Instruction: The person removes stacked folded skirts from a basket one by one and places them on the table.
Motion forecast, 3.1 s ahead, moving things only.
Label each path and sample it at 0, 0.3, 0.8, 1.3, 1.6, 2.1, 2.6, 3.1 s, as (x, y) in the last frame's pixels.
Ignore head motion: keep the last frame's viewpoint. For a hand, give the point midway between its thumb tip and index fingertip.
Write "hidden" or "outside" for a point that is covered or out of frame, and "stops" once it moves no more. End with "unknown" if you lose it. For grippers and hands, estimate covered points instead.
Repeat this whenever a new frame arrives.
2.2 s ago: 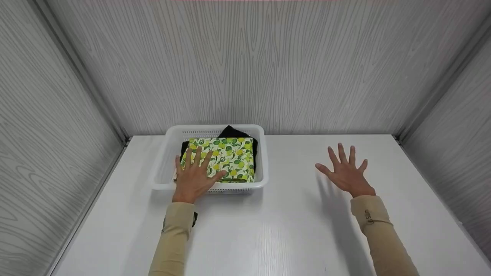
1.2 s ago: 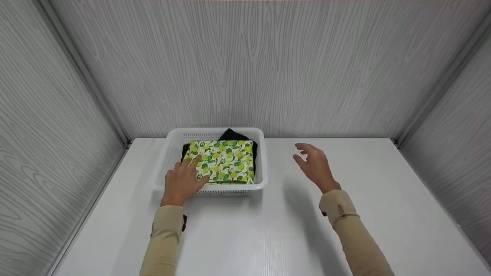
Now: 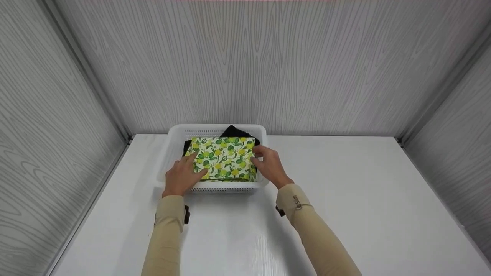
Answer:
right hand: (248, 150) (241, 153) (236, 154) (237, 154) (234, 155) stops

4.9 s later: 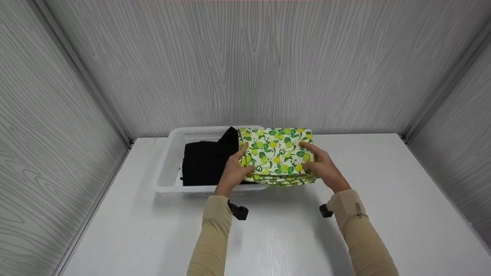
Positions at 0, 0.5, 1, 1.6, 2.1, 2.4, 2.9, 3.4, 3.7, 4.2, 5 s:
lemon-print folded skirt: (277, 156) (291, 155) (303, 157) (313, 161) (313, 172) stops
left hand: (248, 150) (262, 152) (275, 155) (288, 161) (287, 172) (286, 172) (285, 174) (295, 171) (293, 165) (270, 157) (239, 155)
right hand: (298, 150) (312, 151) (324, 153) (330, 157) (332, 165) (334, 168) (336, 168) (338, 160) (332, 157) (322, 154) (307, 151)

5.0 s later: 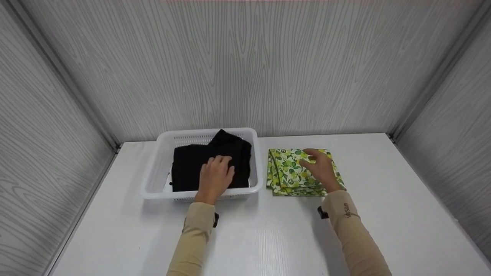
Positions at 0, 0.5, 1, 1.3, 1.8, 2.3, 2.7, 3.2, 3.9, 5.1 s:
left hand: (229, 159) (218, 161) (207, 164) (201, 163) (192, 164) (188, 166) (187, 165) (183, 162) (174, 168) (178, 166)
right hand: (298, 152) (283, 149) (266, 150) (256, 151) (244, 153) (236, 157) (231, 160) (234, 158) (236, 161) (232, 158)

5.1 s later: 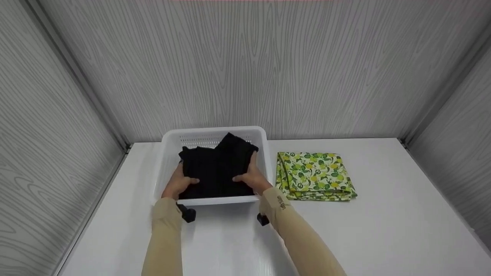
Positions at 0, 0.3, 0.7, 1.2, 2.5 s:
right hand: (241, 160) (233, 166) (232, 169) (236, 166) unknown

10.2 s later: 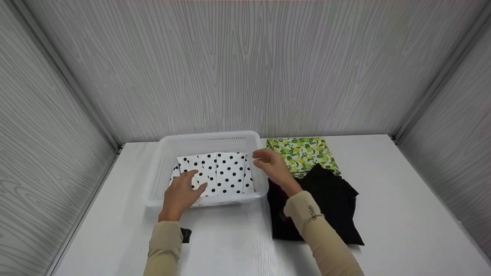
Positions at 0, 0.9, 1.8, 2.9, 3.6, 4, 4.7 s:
white polka-dot folded skirt: (213, 174) (213, 174) (212, 175) (213, 174) (215, 170) (220, 162) (233, 159)
left hand: (198, 174) (184, 172) (183, 174) (190, 172) (189, 163) (191, 157) (202, 154)
right hand: (250, 155) (235, 163) (231, 170) (230, 171) (235, 160) (243, 154) (260, 152)

